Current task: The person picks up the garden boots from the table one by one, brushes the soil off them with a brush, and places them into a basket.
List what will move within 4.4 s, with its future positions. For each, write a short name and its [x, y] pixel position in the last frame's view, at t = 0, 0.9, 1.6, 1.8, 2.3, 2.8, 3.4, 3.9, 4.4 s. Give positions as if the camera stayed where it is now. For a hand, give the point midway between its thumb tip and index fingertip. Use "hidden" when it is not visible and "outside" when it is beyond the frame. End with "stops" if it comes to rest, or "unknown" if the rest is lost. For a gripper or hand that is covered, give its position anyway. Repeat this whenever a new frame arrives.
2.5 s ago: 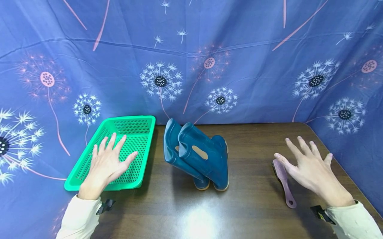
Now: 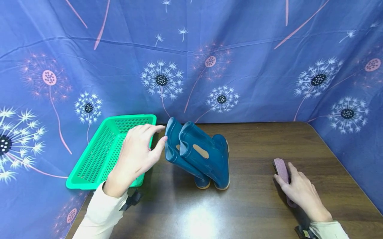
teal rubber boot with yellow sole: [208, 157] [208, 157] [208, 157] [208, 157] [211, 157] [215, 158] [224, 154] [260, 149] [244, 153]
teal rubber boot with yellow sole: [183, 161] [183, 161] [183, 161] [183, 161] [183, 161] [183, 161] [183, 161] [183, 161] [188, 154]
pink scrubbing brush: [284, 176] [284, 175] [283, 175] [283, 175] [284, 175] [285, 175] [290, 173] [300, 172] [300, 164]
left hand: [167, 133] [190, 132] [193, 136] [193, 136] [195, 144] [204, 144] [238, 129] [269, 123] [232, 140]
right hand: [289, 169] [287, 170] [286, 170] [286, 170] [286, 170] [289, 172] [297, 174] [306, 172] [306, 167]

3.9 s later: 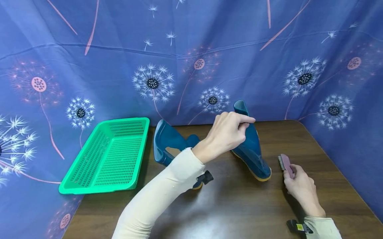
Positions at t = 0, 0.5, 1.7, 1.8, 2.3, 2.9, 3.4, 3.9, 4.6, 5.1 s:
teal rubber boot with yellow sole: [249, 147] [234, 152] [219, 157] [218, 157] [215, 158] stops
teal rubber boot with yellow sole: [176, 148] [174, 154] [161, 161] [159, 162] [150, 170] stops
pink scrubbing brush: [288, 169] [288, 161] [227, 159] [224, 159] [218, 161] [205, 162] [204, 163] [211, 161] [204, 162] [210, 159]
left hand: [254, 122] [221, 139] [195, 152] [193, 152] [189, 154] stops
right hand: [296, 169] [295, 163] [233, 165] [230, 165] [222, 168] [210, 169] [209, 170] [216, 168] [208, 169] [215, 165]

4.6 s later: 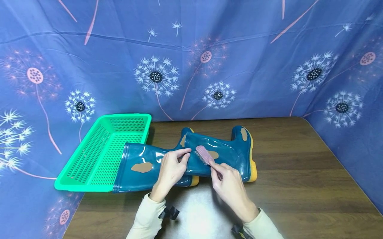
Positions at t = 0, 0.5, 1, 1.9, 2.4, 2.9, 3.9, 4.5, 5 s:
pink scrubbing brush: [209, 160] [216, 156] [213, 159] [212, 160] [212, 157] [217, 159] [218, 157] [216, 161] [215, 164]
right hand: [214, 167] [222, 163] [217, 167] [217, 168] [217, 165] [221, 167] [220, 166] [220, 169] [220, 172]

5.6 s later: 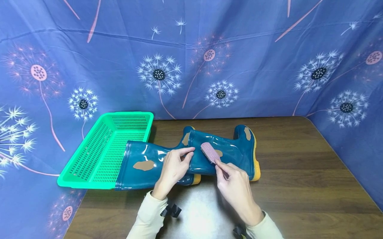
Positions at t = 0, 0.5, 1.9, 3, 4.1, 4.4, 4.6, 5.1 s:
pink scrubbing brush: [214, 157] [220, 160] [218, 159] [220, 156] [220, 158] [233, 157] [223, 156] [237, 158]
right hand: [220, 166] [225, 166] [223, 166] [226, 164] [226, 165] [239, 164] [229, 164] [241, 165]

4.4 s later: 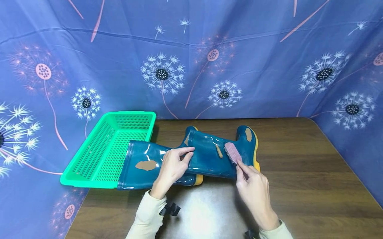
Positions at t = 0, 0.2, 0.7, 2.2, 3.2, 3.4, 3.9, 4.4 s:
pink scrubbing brush: [236, 158] [226, 157] [240, 160] [235, 152] [261, 157] [260, 155] [276, 160] [262, 159]
right hand: [242, 165] [232, 165] [244, 167] [243, 160] [267, 164] [265, 164] [279, 166] [269, 165]

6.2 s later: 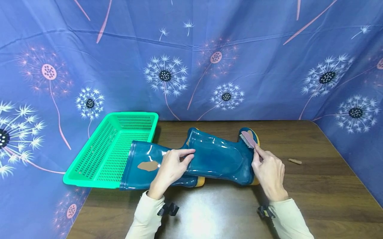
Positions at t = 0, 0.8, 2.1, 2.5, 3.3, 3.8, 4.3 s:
pink scrubbing brush: [253, 144] [254, 143] [267, 143] [251, 140] [250, 141] [259, 138] [260, 139]
right hand: [260, 149] [261, 149] [272, 147] [259, 144] [256, 147] [266, 144] [268, 145]

